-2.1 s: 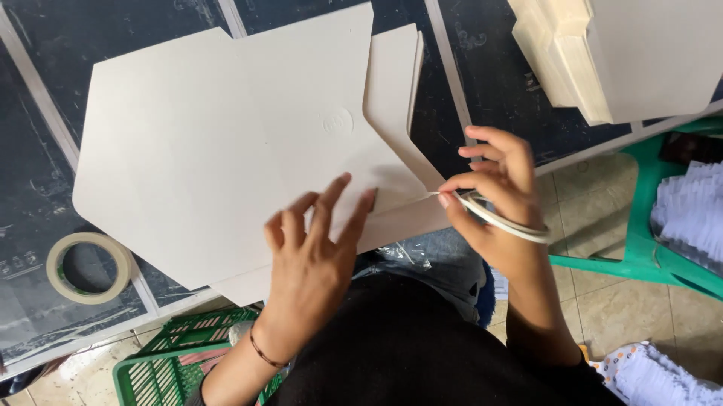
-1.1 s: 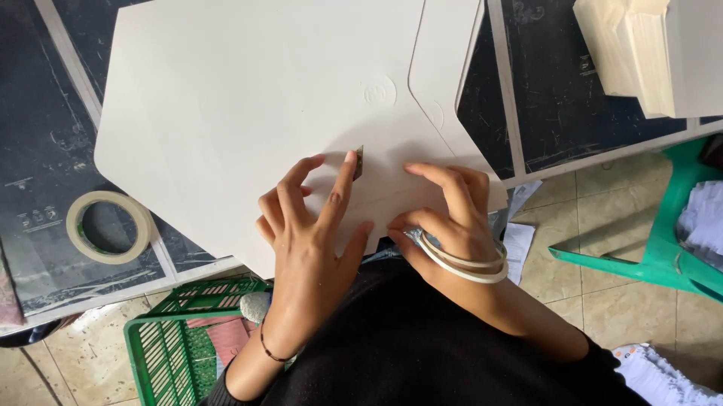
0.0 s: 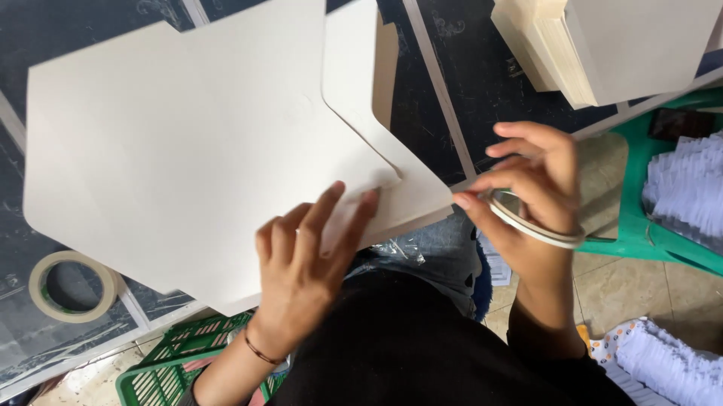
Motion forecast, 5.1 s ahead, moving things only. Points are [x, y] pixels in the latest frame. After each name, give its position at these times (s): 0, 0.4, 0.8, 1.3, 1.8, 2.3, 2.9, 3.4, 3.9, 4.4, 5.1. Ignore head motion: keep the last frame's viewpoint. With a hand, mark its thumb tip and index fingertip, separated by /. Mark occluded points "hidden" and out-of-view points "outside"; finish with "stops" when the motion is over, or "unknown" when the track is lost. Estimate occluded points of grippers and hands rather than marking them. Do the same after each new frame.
thin white tape roll: [534, 221] [494, 216] [463, 247] [407, 261] [510, 215] [498, 210] [474, 254] [415, 266] [520, 229] [512, 221] [464, 256]
small metal blade: [375, 200] [403, 189] [344, 171] [308, 187] [315, 193] [339, 179] [368, 177] [313, 193] [351, 186] [358, 191] [349, 174]
white die-cut paper sheet: [192, 147] [162, 125] [162, 125] [162, 125] [162, 125] [120, 92] [119, 91] [119, 91] [119, 91] [98, 64] [98, 87]
white die-cut paper sheet: [243, 186] [219, 159] [214, 154] [214, 154] [214, 154] [178, 131] [179, 135] [179, 135] [179, 135] [148, 109] [157, 130]
white die-cut paper sheet: hidden hidden hidden [250, 207] [250, 207] [218, 177] [216, 185] [216, 185] [216, 185] [187, 160] [190, 171]
white die-cut paper sheet: hidden hidden hidden hidden hidden hidden [259, 227] [259, 227] [259, 227] [237, 200] [223, 203]
left hand: [337, 215]/[368, 193] [373, 221]/[400, 183] [323, 218]/[342, 168] [327, 241]/[302, 182] [332, 242]/[317, 185] [310, 203]/[345, 175] [331, 212]/[367, 172] [333, 249]/[307, 188] [356, 241]/[349, 179] [316, 212]/[355, 183] [318, 227]/[349, 173]
right hand: [454, 192]/[474, 190] [432, 185]/[433, 189] [393, 224]/[396, 218] [337, 239]/[347, 238] [445, 189]/[459, 189] [426, 193]/[433, 184] [402, 226]/[403, 217] [349, 249]/[352, 241] [452, 202]/[467, 205] [448, 190]/[455, 191] [397, 235]/[399, 228]

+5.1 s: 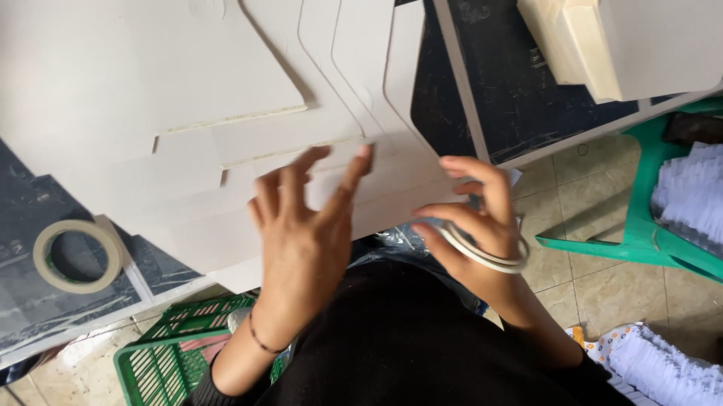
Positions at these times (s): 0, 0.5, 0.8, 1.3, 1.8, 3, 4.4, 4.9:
thin white tape roll: [482, 246] [429, 255] [536, 231] [571, 233] [516, 210] [429, 250] [507, 249] [424, 249]
small metal blade: [368, 157] [343, 182] [339, 184] [421, 187] [356, 148] [319, 164] [428, 168] [319, 165]
white die-cut paper sheet: [107, 45] [107, 45] [107, 45] [129, 26] hidden hidden hidden hidden
white die-cut paper sheet: hidden [276, 218] [276, 218] [290, 207] [241, 168] [227, 167] hidden hidden
white die-cut paper sheet: hidden hidden hidden hidden hidden [274, 206] [244, 212] [234, 177]
left hand: [333, 210]/[370, 154] [346, 233]/[340, 176] [344, 238]/[338, 176] [387, 225]/[418, 180] [304, 175]/[361, 143] [341, 227]/[315, 158] [386, 197]/[424, 160] [339, 234]/[315, 160]
right hand: [414, 221]/[417, 215] [360, 234]/[369, 231] [459, 202]/[476, 200] [483, 199]/[508, 201] [451, 181]/[452, 178] [363, 224]/[367, 217] [446, 201]/[443, 199] [358, 238]/[361, 237]

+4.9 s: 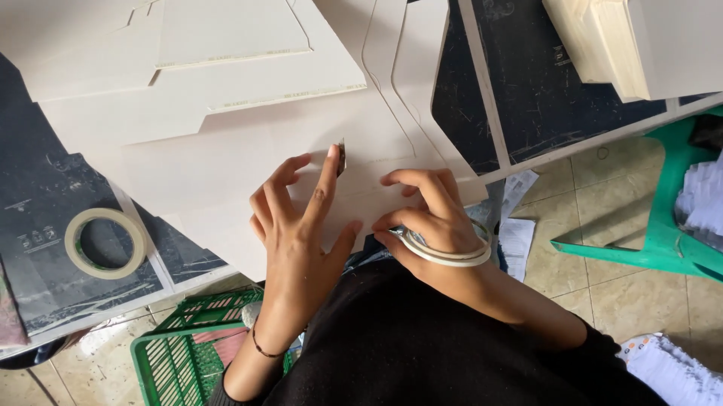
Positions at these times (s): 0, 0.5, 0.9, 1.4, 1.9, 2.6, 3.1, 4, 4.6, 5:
thin white tape roll: [443, 244] [564, 222] [573, 227] [532, 210] [514, 241] [510, 232] [568, 226] [518, 239] [433, 244] [520, 223]
small metal blade: [340, 158] [345, 164] [440, 171] [407, 175] [410, 165] [354, 176] [427, 174] [448, 160] [344, 170] [346, 170]
white die-cut paper sheet: [294, 209] [294, 209] [298, 224] [264, 199] [262, 200] [254, 180] hidden hidden hidden hidden
white die-cut paper sheet: hidden hidden hidden hidden [288, 250] [288, 250] [290, 213] [257, 195] [241, 161] [241, 161]
left hand: [357, 227]/[337, 152] [364, 227]/[346, 156] [419, 219]/[433, 160] [366, 203]/[404, 166] [365, 203]/[413, 157] [358, 224]/[351, 170] [413, 219]/[424, 168] [415, 191]/[447, 154] [347, 213]/[341, 163] [349, 214]/[341, 163]
right hand: [376, 231]/[380, 230] [488, 187]/[506, 192] [494, 188]/[519, 193] [472, 170]/[471, 175] [448, 206]/[448, 199] [435, 209]/[450, 204] [494, 187]/[513, 193] [467, 185]/[465, 186] [369, 218]/[368, 218] [444, 200]/[460, 193]

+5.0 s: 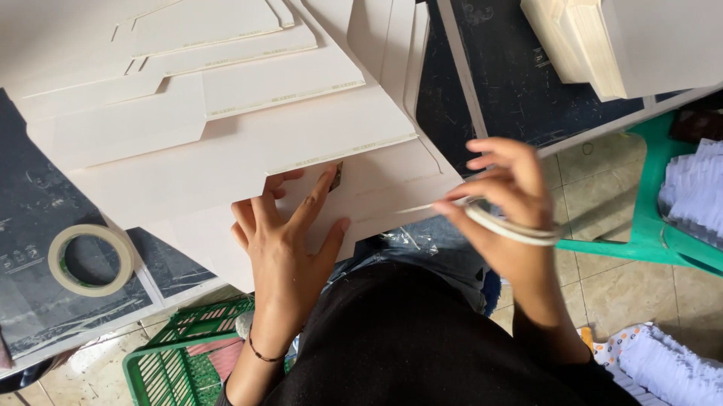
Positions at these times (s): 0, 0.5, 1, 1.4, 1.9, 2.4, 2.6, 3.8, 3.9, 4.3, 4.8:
thin white tape roll: [509, 223] [542, 213] [505, 212] [500, 245] [432, 255] [555, 218] [547, 215] [518, 250] [499, 246] [433, 250] [555, 224]
small metal blade: [337, 176] [428, 175] [395, 177] [425, 172] [322, 169] [338, 172] [384, 160] [435, 172] [398, 173] [345, 181] [359, 181]
white die-cut paper sheet: [271, 220] [269, 226] [242, 210] [242, 209] [234, 181] hidden hidden hidden hidden hidden hidden
white die-cut paper sheet: hidden hidden hidden [281, 213] [281, 213] [281, 213] [270, 218] [250, 214] [255, 204] [230, 192] hidden
left hand: [341, 220]/[331, 169] [403, 210]/[425, 167] [359, 199]/[394, 170] [380, 197]/[420, 160] [355, 235]/[315, 163] [357, 232]/[338, 162] [389, 223]/[385, 152] [400, 199]/[431, 164] [369, 205]/[400, 166] [351, 230]/[341, 176] [363, 229]/[360, 175]
right hand: [435, 203]/[450, 195] [470, 178]/[487, 184] [443, 177]/[444, 181] [436, 207]/[435, 203] [364, 233]/[371, 231] [485, 187]/[501, 191] [479, 192]/[501, 192] [459, 206]/[457, 201] [436, 214]/[434, 208] [369, 235]/[374, 230] [486, 188]/[498, 193]

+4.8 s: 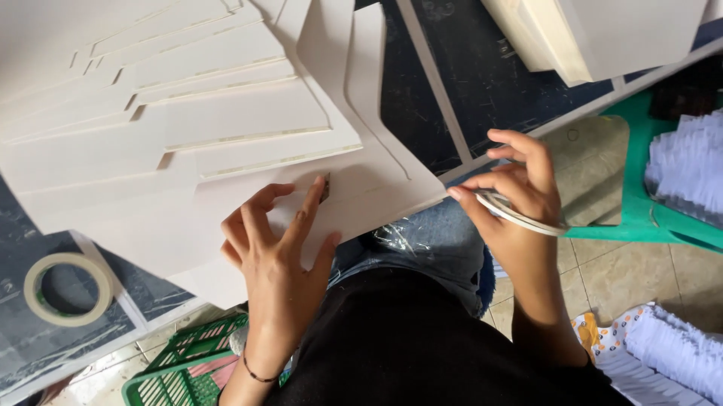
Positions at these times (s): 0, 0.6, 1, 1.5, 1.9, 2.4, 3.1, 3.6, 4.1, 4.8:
thin white tape roll: [521, 213] [522, 212] [487, 200] [484, 227] [409, 244] [448, 234] [520, 203] [468, 213] [414, 250] [522, 216]
small metal blade: [324, 187] [353, 182] [321, 145] [407, 158] [291, 181] [287, 177] [362, 176] [396, 169] [302, 187] [317, 186]
white die-cut paper sheet: [249, 226] [232, 225] [206, 197] [213, 219] [196, 188] hidden hidden hidden hidden hidden
white die-cut paper sheet: hidden hidden hidden [236, 227] [236, 227] [236, 227] [234, 233] [216, 230] [211, 204] hidden
left hand: [335, 235]/[323, 181] [310, 202]/[345, 177] [279, 172]/[323, 139] [379, 191]/[404, 152] [305, 225]/[287, 175] [313, 230]/[281, 172] [314, 208]/[356, 168] [365, 200]/[390, 160] [315, 232]/[299, 182] [331, 239]/[315, 177]
right hand: [452, 184]/[463, 188] [443, 182]/[463, 186] [429, 168]/[427, 170] [427, 186]/[426, 186] [345, 225]/[345, 226] [378, 207]/[386, 202] [439, 169]/[459, 171] [422, 172]/[415, 176] [350, 246]/[351, 243] [452, 184]/[468, 190]

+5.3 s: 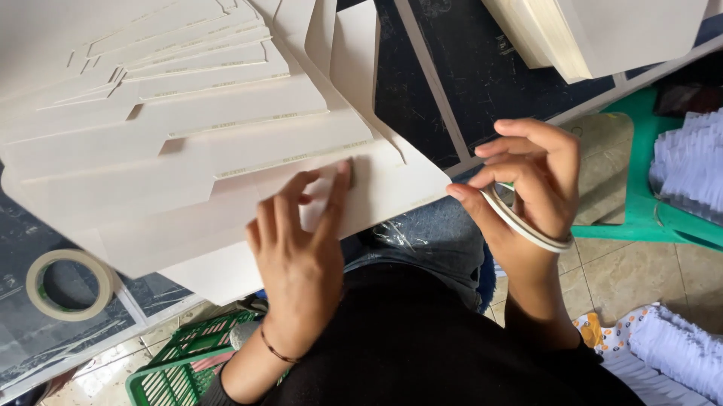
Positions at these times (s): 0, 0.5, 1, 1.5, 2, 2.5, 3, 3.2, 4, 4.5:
thin white tape roll: [528, 218] [478, 212] [422, 246] [417, 248] [504, 207] [482, 198] [494, 209] [479, 214] [428, 171] [426, 185]
small metal blade: [349, 173] [389, 170] [307, 176] [302, 185] [373, 166] [327, 158] [380, 168] [322, 149] [211, 117] [355, 141]
white die-cut paper sheet: [243, 220] [218, 221] [203, 204] hidden hidden hidden hidden hidden hidden hidden
white die-cut paper sheet: hidden [249, 231] [249, 231] [249, 231] [240, 227] [198, 215] [213, 230] [189, 218] [160, 161] [176, 189]
left hand: [301, 217]/[341, 163] [354, 200]/[386, 164] [313, 218]/[306, 169] [319, 234]/[297, 179] [372, 215]/[368, 158] [272, 191]/[326, 155] [328, 207]/[374, 163] [270, 187]/[314, 146] [190, 183]/[195, 117] [327, 179]/[351, 134]
right hand: [447, 181]/[473, 186] [423, 174]/[420, 177] [362, 234]/[362, 229] [354, 229]/[357, 212] [438, 182]/[454, 187] [415, 171]/[427, 175] [432, 172]/[436, 172] [417, 166]/[420, 166] [368, 146]/[373, 145] [374, 147]/[371, 153]

